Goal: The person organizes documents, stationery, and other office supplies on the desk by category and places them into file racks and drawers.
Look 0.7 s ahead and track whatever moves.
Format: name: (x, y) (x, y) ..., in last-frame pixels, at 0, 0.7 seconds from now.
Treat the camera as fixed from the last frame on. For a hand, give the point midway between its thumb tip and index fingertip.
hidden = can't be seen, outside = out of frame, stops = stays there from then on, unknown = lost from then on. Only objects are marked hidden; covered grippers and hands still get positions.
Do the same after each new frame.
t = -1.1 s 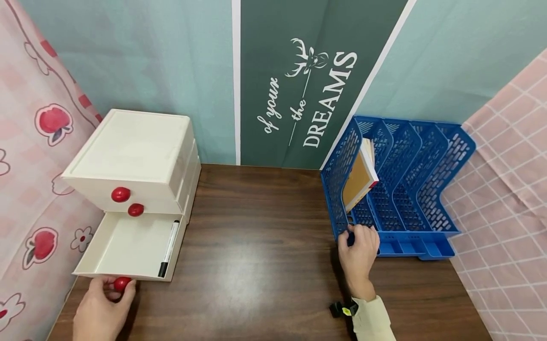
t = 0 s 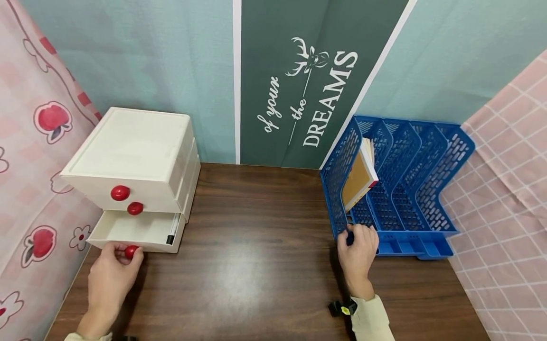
white plastic drawer with red knob: (137, 233) (148, 220)
left hand: (132, 254) (142, 227)

